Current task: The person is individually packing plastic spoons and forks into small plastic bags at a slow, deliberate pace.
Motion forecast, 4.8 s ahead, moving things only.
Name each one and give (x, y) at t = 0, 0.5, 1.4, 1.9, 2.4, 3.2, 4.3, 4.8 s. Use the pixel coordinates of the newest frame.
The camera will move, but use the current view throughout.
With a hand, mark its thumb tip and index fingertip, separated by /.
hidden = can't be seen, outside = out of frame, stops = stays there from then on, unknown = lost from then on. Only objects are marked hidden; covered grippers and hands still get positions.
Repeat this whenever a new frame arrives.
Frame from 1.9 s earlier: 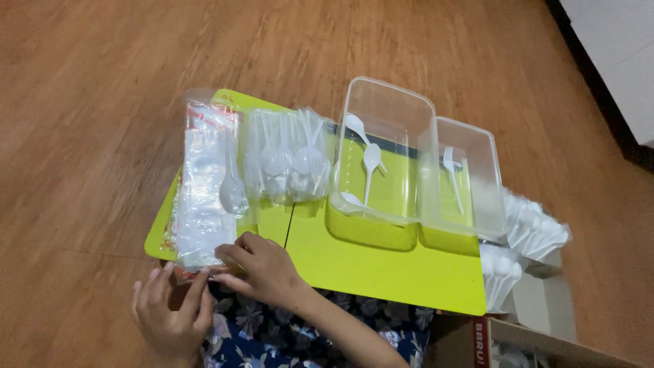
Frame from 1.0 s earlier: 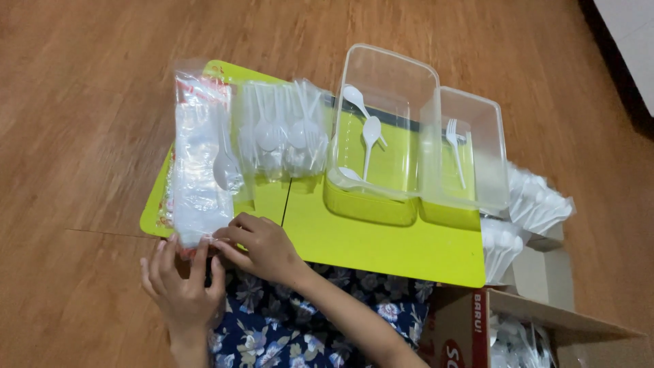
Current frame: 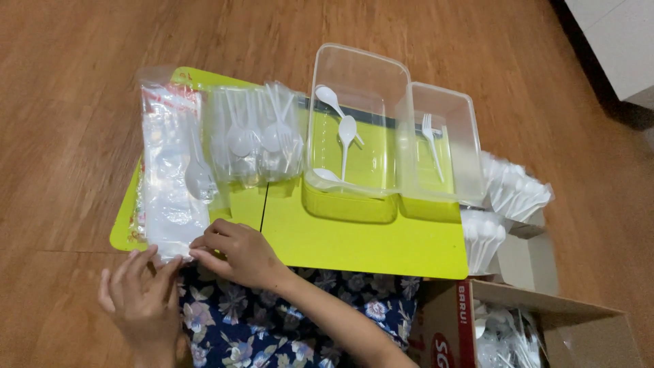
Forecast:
small clear plastic bag: (172, 256) (182, 267) (372, 289) (384, 255) (377, 249) (391, 251) (387, 255) (388, 249)
white plastic fork: (432, 144) (432, 144) (432, 144) (434, 139) (483, 142) (447, 213) (433, 208) (426, 209)
left hand: (176, 273)/(177, 260) (184, 310)/(181, 294) (379, 229)/(376, 222) (396, 219)/(394, 212) (385, 221)/(391, 214) (399, 235)/(406, 230) (394, 233)/(398, 227) (392, 235)/(393, 230)
right hand: (197, 253)/(198, 246) (198, 253)/(200, 246) (428, 184)/(425, 177) (436, 154)/(443, 140) (455, 161)/(460, 154) (423, 222)/(424, 216) (418, 218)/(417, 212) (411, 219)/(408, 215)

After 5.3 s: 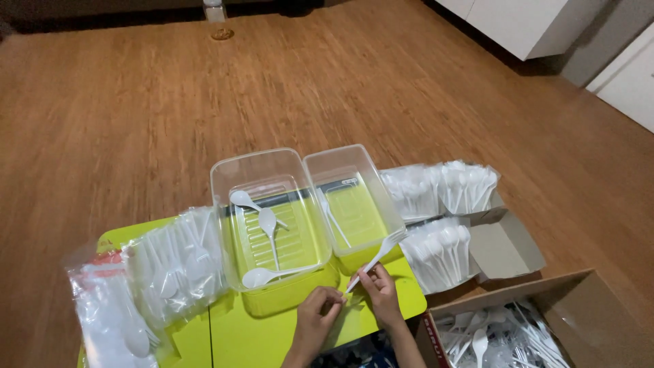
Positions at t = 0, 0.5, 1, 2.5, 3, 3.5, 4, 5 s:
small clear plastic bag: (345, 325) (344, 325) (345, 333) (344, 339) (339, 338) (341, 334) (342, 338) (345, 339)
white plastic fork: (374, 261) (365, 274) (366, 278) (342, 323) (341, 324) (341, 321) (340, 325) (344, 332)
white plastic spoon: (270, 232) (270, 232) (270, 232) (270, 232) (270, 232) (265, 230) (381, 250) (380, 268)
right hand: (361, 274)/(357, 272) (349, 292)/(349, 293) (376, 269)/(358, 264) outside (271, 225)/(273, 203) (267, 220)/(272, 215) (395, 242)/(405, 234) (395, 256)/(401, 250)

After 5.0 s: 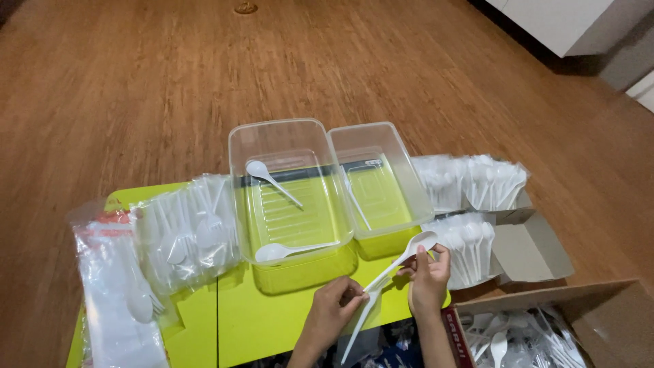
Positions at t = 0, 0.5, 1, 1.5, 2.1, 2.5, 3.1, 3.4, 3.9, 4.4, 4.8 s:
small clear plastic bag: (361, 329) (359, 327) (356, 328) (357, 324) (351, 339) (340, 362) (224, 362) (51, 241) (143, 278) stops
white plastic fork: (361, 322) (366, 321) (368, 322) (366, 318) (360, 338) (352, 357) (242, 358) (199, 322) (145, 275) stops
white plastic spoon: (403, 260) (368, 271) (352, 296) (351, 314) (345, 334) (335, 357) (224, 361) (188, 324) (143, 279) stops
left hand: (364, 299)/(359, 298) (367, 299)/(357, 295) (362, 295)/(351, 263) (359, 286)/(357, 273) (354, 297)/(354, 288) (321, 327)/(328, 321) (174, 341)/(184, 333) (11, 288)/(8, 280) (140, 335)/(136, 319) outside outside
right hand: (420, 249)/(426, 244) (379, 270)/(386, 261) (371, 286)/(364, 262) (372, 282)/(374, 271) (361, 309)/(371, 300) (340, 336)/(335, 301) (255, 317)/(255, 272) (239, 326)/(240, 296) (229, 345)/(223, 323) outside/(155, 366) (108, 357)/(95, 307)

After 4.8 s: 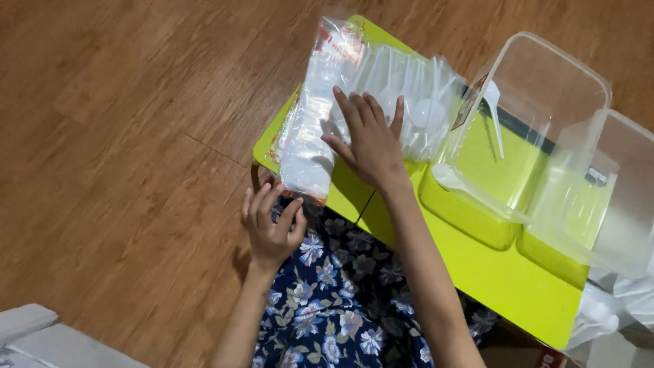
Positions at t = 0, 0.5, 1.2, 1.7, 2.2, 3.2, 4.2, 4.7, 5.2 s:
small clear plastic bag: hidden hidden hidden hidden (294, 195) (306, 192) (301, 307) (442, 279) (453, 253)
left hand: (299, 207)/(302, 199) (297, 202)/(301, 193) (299, 194)/(302, 191) (295, 200)/(299, 198) (295, 207)/(299, 203) (303, 201)/(300, 193) (266, 328)/(259, 316) (472, 241)/(477, 220) (470, 233)/(470, 230)
right hand: (324, 137)/(337, 92) (310, 187)/(313, 157) (312, 192)/(315, 170) (305, 185)/(313, 168) (301, 185)/(313, 163) (315, 208)/(324, 174) (299, 231)/(308, 175) (473, 256)/(495, 229) (536, 191)/(555, 189)

